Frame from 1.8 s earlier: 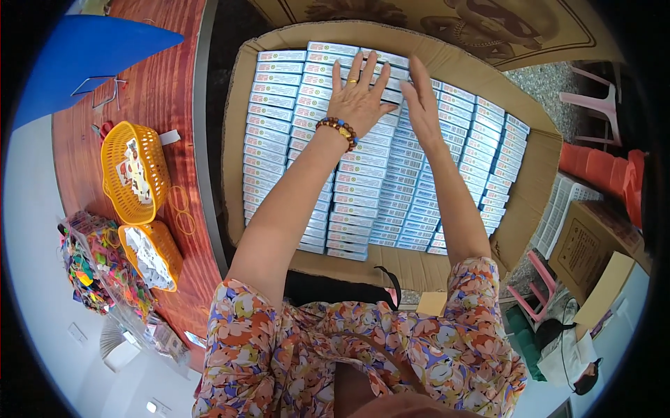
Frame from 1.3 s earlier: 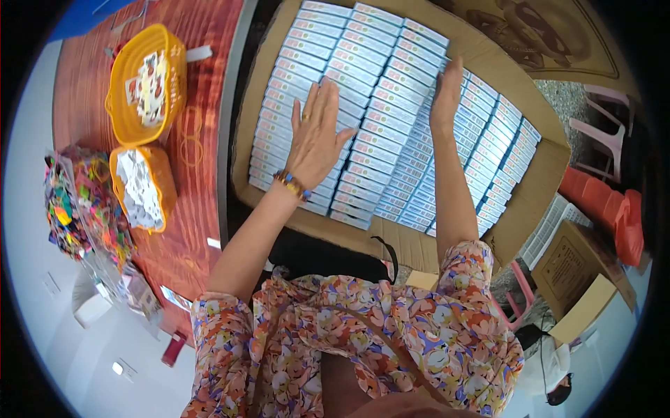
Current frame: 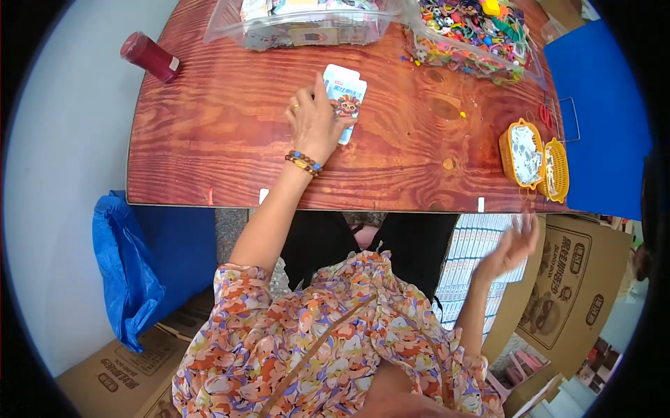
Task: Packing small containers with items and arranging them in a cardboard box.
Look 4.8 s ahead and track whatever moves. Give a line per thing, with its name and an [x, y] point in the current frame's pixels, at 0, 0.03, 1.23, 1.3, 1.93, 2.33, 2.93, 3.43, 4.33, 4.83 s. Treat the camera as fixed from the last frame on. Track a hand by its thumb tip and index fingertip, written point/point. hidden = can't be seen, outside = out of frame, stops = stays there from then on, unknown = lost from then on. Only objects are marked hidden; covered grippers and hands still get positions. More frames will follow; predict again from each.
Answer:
small light-blue cartoon box: [344, 102] [342, 103] [360, 133] [361, 138] [378, 168] [386, 183] [376, 193] [387, 200] [362, 119] [306, 120]
left hand: [347, 119]/[313, 75] [343, 120]/[310, 76] [364, 146]/[343, 122] [361, 149]/[345, 128] [372, 172]/[368, 136] [378, 186]/[376, 147] [366, 186]/[364, 139] [376, 193]/[382, 160] [379, 139]/[335, 85] [330, 144]/[291, 105]
right hand: [511, 229]/[534, 219] [498, 213]/[518, 199] [380, 136]/[383, 113] [383, 136]/[384, 115] [403, 141]/[395, 133] [408, 147]/[396, 139] [392, 178]/[384, 153] [403, 182]/[401, 164] [372, 119]/[356, 120] [351, 22]/[354, 14]

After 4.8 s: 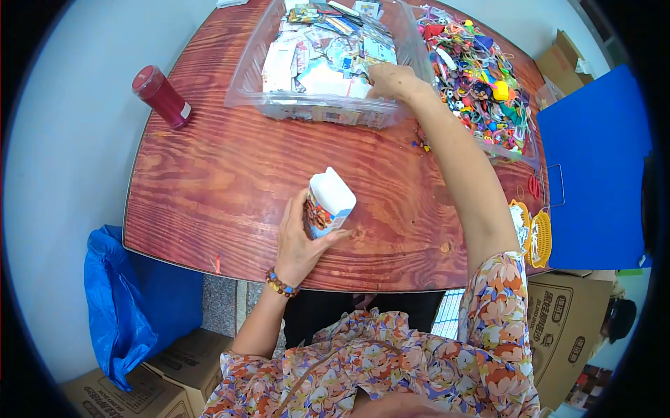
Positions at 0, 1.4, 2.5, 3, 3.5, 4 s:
small light-blue cartoon box: [327, 207] [359, 198] [387, 194] [414, 171] [411, 178] [417, 173]
thin red plastic toy: hidden hidden hidden [490, 120] [499, 94] [439, 168]
left hand: [348, 233]/[312, 189] [364, 220]/[336, 172] [389, 221]/[376, 173] [411, 196]/[401, 148] [413, 203]/[404, 157] [417, 200]/[404, 155]
right hand: [373, 100]/[376, 90] [385, 178]/[385, 168] [467, 117]/[465, 116] [503, 109]/[501, 104] [526, 108]/[521, 103] [461, 163]/[458, 160]

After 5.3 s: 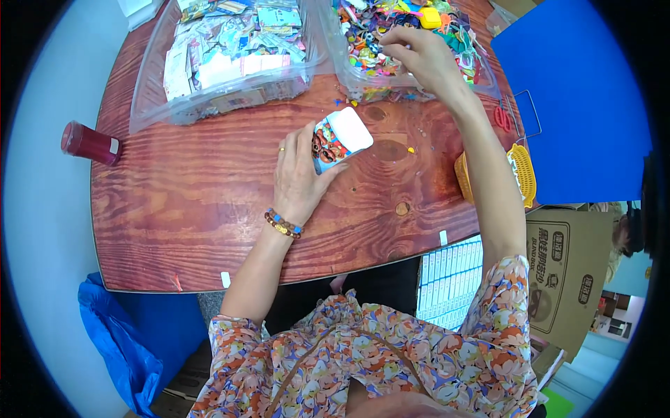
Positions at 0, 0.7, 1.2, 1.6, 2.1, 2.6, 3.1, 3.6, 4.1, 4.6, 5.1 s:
small light-blue cartoon box: [337, 141] [334, 141] [363, 161] [410, 201] [425, 202] [440, 197] [426, 194] [424, 194] [410, 196] [394, 182] [389, 217]
small white sachet: hidden hidden hidden hidden [493, 160] [459, 196] hidden hidden hidden hidden hidden
small white picture sticker: hidden hidden hidden hidden hidden hidden hidden [515, 168] [419, 183] [392, 166] [380, 196]
left hand: [337, 167]/[311, 124] [342, 166]/[312, 121] [370, 190]/[348, 138] [407, 230]/[400, 174] [422, 232]/[417, 176] [433, 220]/[430, 171] [423, 218]/[418, 167] [420, 218]/[415, 170] [412, 219]/[402, 169] [396, 199]/[376, 159] [376, 226]/[369, 186]
right hand: [383, 52]/[378, 44] [370, 51]/[380, 49] [391, 147]/[385, 130] [479, 168]/[482, 162] [496, 161]/[490, 161] [465, 188]/[462, 180] [510, 170]/[512, 169] [522, 170]/[521, 168] [438, 186]/[437, 173] [400, 200]/[417, 182] [412, 212]/[407, 196]

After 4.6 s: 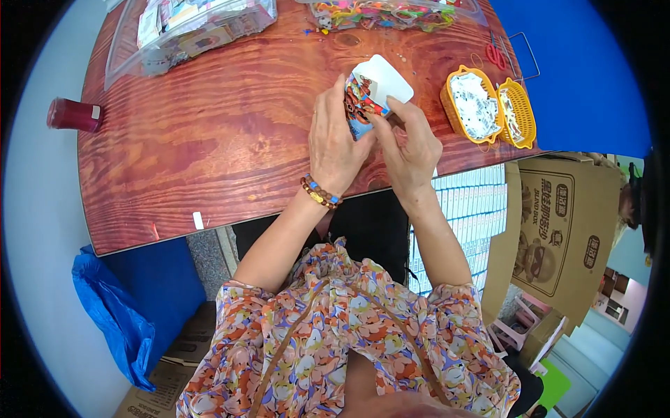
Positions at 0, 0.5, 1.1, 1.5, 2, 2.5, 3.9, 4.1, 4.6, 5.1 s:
small light-blue cartoon box: [368, 100] [360, 131] [350, 147] [350, 158] [351, 160] [352, 162] [393, 209] [449, 254] [404, 267] hidden
small white picture sticker: [365, 84] [348, 108] hidden hidden hidden hidden hidden hidden hidden hidden
left hand: [374, 122]/[345, 76] [346, 142]/[333, 95] [338, 141]/[336, 119] [339, 150]/[338, 124] [342, 150]/[329, 118] [347, 155]/[339, 119] [374, 203]/[378, 167] [371, 210]/[379, 177] [311, 185]/[315, 159] [199, 87]/[184, 68]
right hand: [377, 120]/[394, 97] [389, 127]/[380, 109] [376, 126]/[363, 112] [375, 132]/[361, 121] [378, 133]/[363, 123] [378, 147]/[366, 132] [409, 232]/[405, 214] [450, 268]/[450, 262] [403, 272]/[405, 269] [424, 264]/[427, 256]

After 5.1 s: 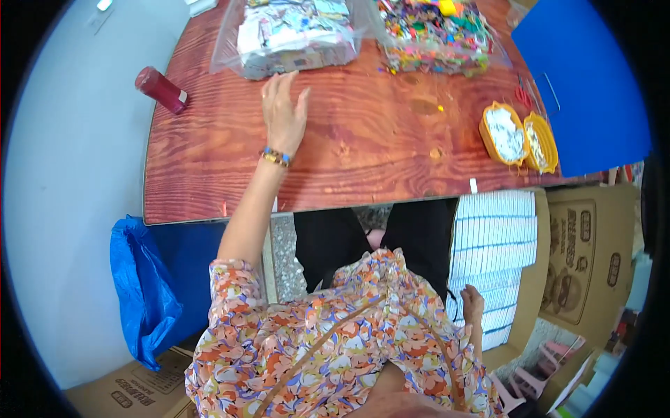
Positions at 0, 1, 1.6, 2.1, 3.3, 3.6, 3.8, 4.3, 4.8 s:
stack of flat light-blue cartons: hidden hidden hidden hidden hidden hidden [129, 301] [233, 228] [291, 186]
left hand: [308, 91]/[299, 73] [168, 207]/[163, 200] [116, 318]/[106, 321] [165, 340]/[160, 344] [136, 288]/[134, 293] [132, 298]/[129, 301] [121, 303]/[123, 299] [220, 239]/[229, 213] [278, 167]/[298, 165]
right hand: [462, 291]/[466, 285] [400, 196]/[390, 189] [341, 223]/[332, 222] [329, 226]/[321, 227] [332, 222]/[327, 222] [333, 222]/[327, 221] [329, 224]/[323, 224] [268, 219]/[255, 203] [324, 181]/[320, 164]

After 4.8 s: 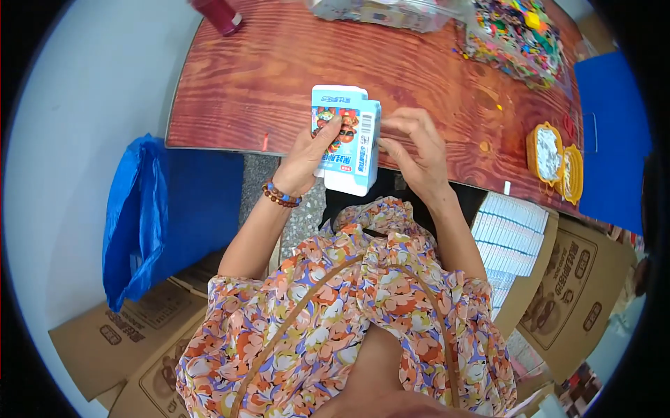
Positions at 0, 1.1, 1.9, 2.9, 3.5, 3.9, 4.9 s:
stack of flat light-blue cartons: [344, 139] [412, 161] [422, 162] [357, 102] [379, 74] [318, 101] [279, 203]
left hand: [335, 116]/[353, 118] [424, 123]/[413, 138] [426, 141]/[419, 140] [346, 70]/[355, 86] [341, 54]/[374, 58] [284, 97]/[318, 88] [248, 204]/[276, 191]
right hand: [382, 142]/[384, 125] [436, 161]/[442, 151] [451, 163]/[448, 153] [468, 144]/[474, 144] [397, 125]/[399, 99] [359, 130]/[355, 133] [318, 207]/[312, 205]

